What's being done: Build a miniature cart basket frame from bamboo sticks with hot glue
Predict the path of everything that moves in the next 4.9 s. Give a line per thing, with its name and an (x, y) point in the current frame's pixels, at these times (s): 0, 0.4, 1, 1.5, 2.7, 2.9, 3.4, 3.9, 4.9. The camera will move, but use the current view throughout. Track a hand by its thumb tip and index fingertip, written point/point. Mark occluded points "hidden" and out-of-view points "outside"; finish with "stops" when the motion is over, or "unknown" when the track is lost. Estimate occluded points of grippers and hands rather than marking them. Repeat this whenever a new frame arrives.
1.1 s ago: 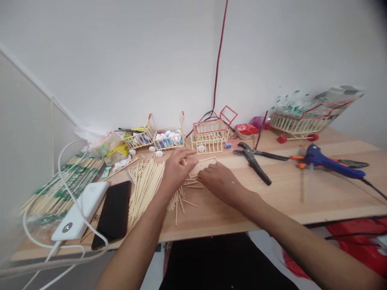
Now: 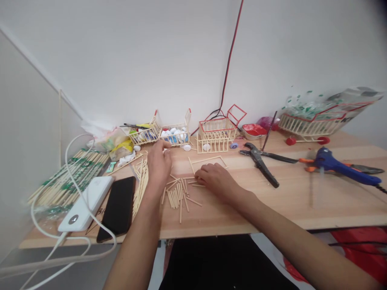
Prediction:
short bamboo stick: hidden hidden (202, 158) (180, 152) (145, 142) (148, 146) (192, 148) (137, 146) (203, 156)
left hand: (167, 150)/(172, 149) (174, 149)/(180, 147) (206, 158)/(204, 159) (184, 144)/(182, 150) (140, 133)/(143, 141) (143, 134)/(145, 142) (192, 147)/(193, 152) (130, 137)/(133, 142) (208, 157)/(209, 160)
right hand: (199, 179)/(199, 180) (203, 176)/(203, 179) (206, 163)/(207, 166) (210, 159)/(205, 165) (239, 139)/(227, 141) (254, 134)/(242, 137) (212, 164)/(200, 153) (247, 135)/(244, 144) (210, 159)/(210, 161)

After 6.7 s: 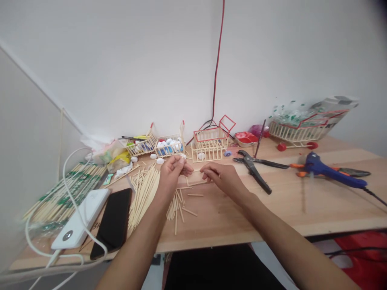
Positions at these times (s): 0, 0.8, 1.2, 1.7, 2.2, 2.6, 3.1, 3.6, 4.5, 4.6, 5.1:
short bamboo stick: (182, 160) (184, 160) (184, 160) (183, 160) (183, 159) (183, 158) (184, 158) (184, 157) (184, 158) (189, 161) (212, 204)
thin dark paintbrush: (260, 138) (260, 138) (260, 138) (260, 138) (260, 138) (259, 138) (267, 125) (261, 119) stops
left hand: (187, 159)/(187, 164) (189, 160)/(188, 165) (189, 159)/(188, 165) (189, 160)/(187, 164) (188, 159)/(187, 164) (189, 159)/(188, 165) (189, 159)/(188, 166) (189, 160)/(188, 166) (190, 160)/(189, 166) (193, 164)/(195, 170) (212, 204)/(212, 212)
right hand: (206, 171)/(202, 174) (209, 168)/(213, 172) (210, 165)/(211, 169) (213, 164)/(218, 168) (261, 131)/(261, 137) (259, 135)/(262, 140) (270, 124)/(269, 124) (261, 122)/(262, 121) (255, 125)/(254, 135) (243, 134)/(243, 148) (246, 136)/(243, 155)

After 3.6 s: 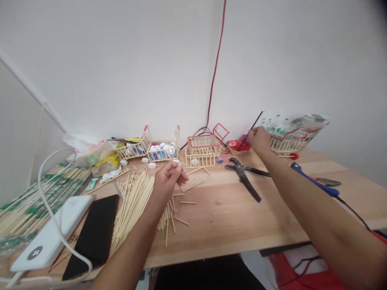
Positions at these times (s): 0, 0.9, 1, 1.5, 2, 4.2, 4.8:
short bamboo stick: (178, 164) (179, 164) (184, 167) (207, 214) (171, 167) (181, 167) (191, 172)
blue hot glue gun: (310, 177) (310, 177) (310, 177) (310, 177) (310, 177) hidden (222, 178)
left hand: (184, 166)/(182, 172) (184, 167)/(183, 172) (188, 171)/(189, 177) (207, 215)/(206, 223) (174, 171)/(175, 179) (185, 169)/(181, 169) (192, 175)/(189, 175)
right hand: (251, 132)/(252, 132) (247, 135)/(245, 144) (236, 144)/(236, 156) (241, 146)/(237, 164) (255, 171)/(252, 168) unknown

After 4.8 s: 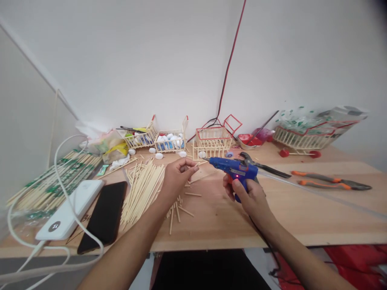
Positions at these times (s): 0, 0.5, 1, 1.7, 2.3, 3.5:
right hand: (232, 180)/(225, 181) (232, 181)/(227, 187) (231, 181)/(230, 193) (231, 182)/(231, 194) (231, 182)/(232, 194) (239, 177)/(229, 181)

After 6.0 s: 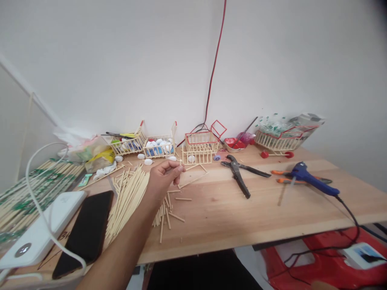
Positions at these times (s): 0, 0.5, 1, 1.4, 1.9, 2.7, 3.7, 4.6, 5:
short bamboo stick: (182, 164) (182, 163) (182, 166) (184, 167) (190, 172) (179, 167) (189, 164) (191, 167) (192, 168)
left hand: (184, 167)/(182, 169) (185, 168)/(182, 170) (186, 169)/(183, 171) (187, 169)/(184, 172) (194, 176)/(188, 176) (182, 168)/(183, 167) (186, 169)/(188, 170) (193, 175)/(194, 171) (194, 176)/(195, 173)

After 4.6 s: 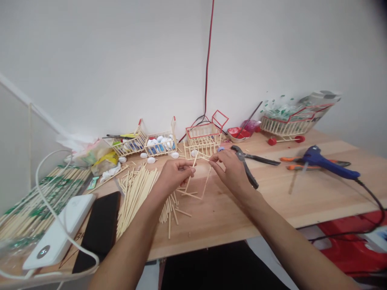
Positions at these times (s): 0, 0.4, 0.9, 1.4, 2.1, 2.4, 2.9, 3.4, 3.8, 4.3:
left hand: (197, 170)/(197, 166) (198, 171)/(198, 168) (197, 171)/(199, 168) (198, 172)/(198, 169) (199, 172)/(200, 170) (199, 173)/(199, 171) (199, 173)/(200, 172) (199, 174)/(200, 172) (199, 166)/(197, 172) (203, 162)/(198, 165)

